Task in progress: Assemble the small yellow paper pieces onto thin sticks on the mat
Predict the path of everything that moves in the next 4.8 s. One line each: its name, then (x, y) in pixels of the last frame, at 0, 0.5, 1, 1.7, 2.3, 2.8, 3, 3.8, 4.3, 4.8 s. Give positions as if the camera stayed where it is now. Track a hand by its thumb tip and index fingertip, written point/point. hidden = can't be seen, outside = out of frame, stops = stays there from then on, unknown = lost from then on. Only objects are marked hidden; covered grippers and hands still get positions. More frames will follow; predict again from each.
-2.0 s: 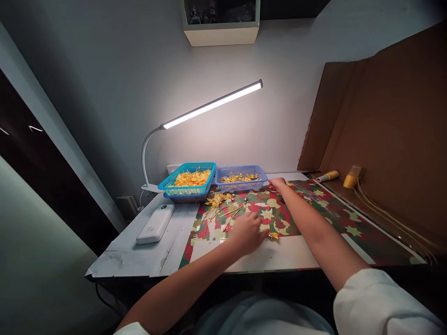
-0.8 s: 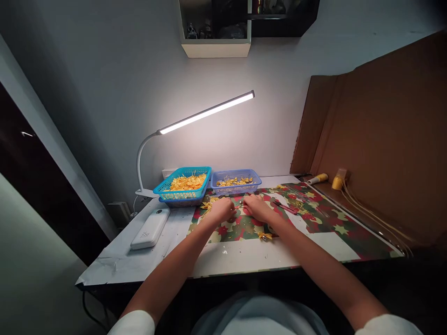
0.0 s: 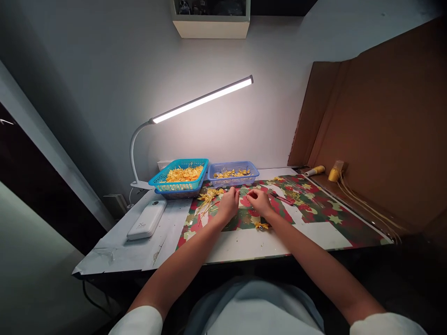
left hand: (238, 191)/(238, 196) (236, 191)/(238, 197) (242, 192)/(239, 195) (243, 192)/(241, 195) (244, 199)/(243, 192) (246, 197)/(245, 192) (243, 194)/(242, 192) (246, 199)/(246, 191) (245, 198)/(244, 198) (243, 195)/(242, 193)
right hand: (246, 195)/(247, 198) (241, 194)/(245, 196) (240, 196)/(245, 196) (239, 200)/(243, 198) (244, 198)/(247, 199) stops

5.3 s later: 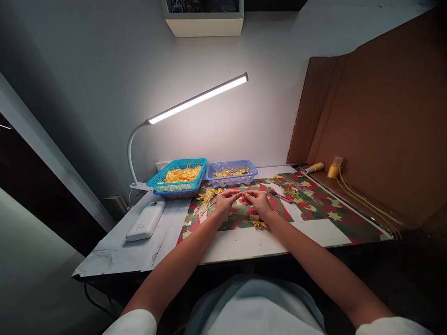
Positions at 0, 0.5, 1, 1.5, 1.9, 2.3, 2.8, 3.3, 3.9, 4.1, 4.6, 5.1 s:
left hand: (243, 194)/(241, 193) (242, 197)/(242, 193) (243, 197)/(241, 195) (243, 197)/(241, 196) (234, 193)/(238, 197) (241, 200)/(238, 203) (237, 199)/(237, 202) (235, 193)/(236, 196) (238, 196)/(239, 199) stops

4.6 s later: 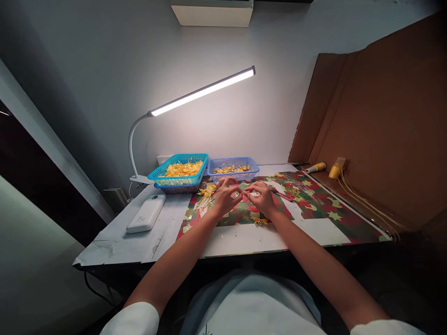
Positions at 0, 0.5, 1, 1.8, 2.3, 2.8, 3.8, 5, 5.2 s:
small yellow paper flower cluster: (261, 221) (261, 221) (261, 221) (265, 220) (256, 210) (247, 197) (248, 203) (245, 197) (246, 196)
thin needle-like stick: (244, 191) (244, 192) (247, 188) (253, 189) (255, 188) (251, 193) stops
left hand: (242, 193)/(242, 194) (242, 192)/(241, 194) (244, 192)/(243, 190) (259, 224)/(256, 217) (254, 211)/(250, 209) (248, 198)/(243, 197) (249, 202)/(242, 199) (247, 197)/(243, 194) (249, 201)/(243, 199)
right hand: (246, 192)/(244, 193) (248, 194)/(247, 196) (249, 190)/(247, 192) (253, 188)/(252, 191) (254, 188)/(256, 193) (251, 196)/(254, 200) (253, 192)/(253, 195) (250, 196)/(255, 200) (251, 196)/(254, 200)

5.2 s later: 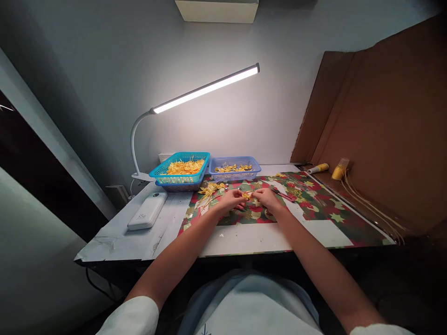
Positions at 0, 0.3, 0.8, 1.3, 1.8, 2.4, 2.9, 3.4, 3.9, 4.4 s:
thin needle-like stick: (251, 194) (250, 195) (250, 194) (249, 194) (249, 194) (249, 192) (249, 194) (248, 193) (248, 192) (265, 177)
right hand: (252, 195)/(256, 199) (251, 196)/(253, 199) (250, 195)/(250, 198) (248, 194)/(249, 198) (249, 195)/(249, 198) (249, 189)/(250, 199) (247, 193)/(250, 199) (247, 192)/(251, 196) (245, 191)/(247, 193) (264, 177)/(264, 177)

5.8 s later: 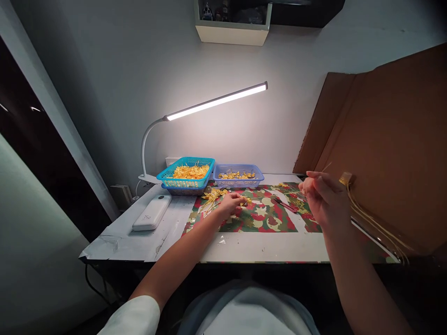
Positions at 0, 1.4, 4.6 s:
small yellow paper flower cluster: (245, 202) (261, 216) (250, 200)
thin needle-like stick: (324, 169) (271, 181) hidden
left hand: (250, 200)/(242, 201) (261, 217)/(251, 214) (249, 200)/(245, 200)
right hand: (317, 178)/(308, 175) (269, 180)/(269, 181) (257, 205)/(257, 211)

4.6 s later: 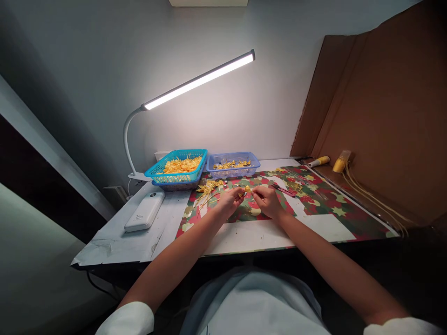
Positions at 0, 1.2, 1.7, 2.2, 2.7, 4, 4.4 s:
right hand: (254, 193)/(254, 199) (250, 194)/(249, 198) (249, 194)/(247, 197) (249, 194)/(249, 198) (250, 193)/(249, 198) (248, 190)/(247, 188) (249, 189)/(248, 191)

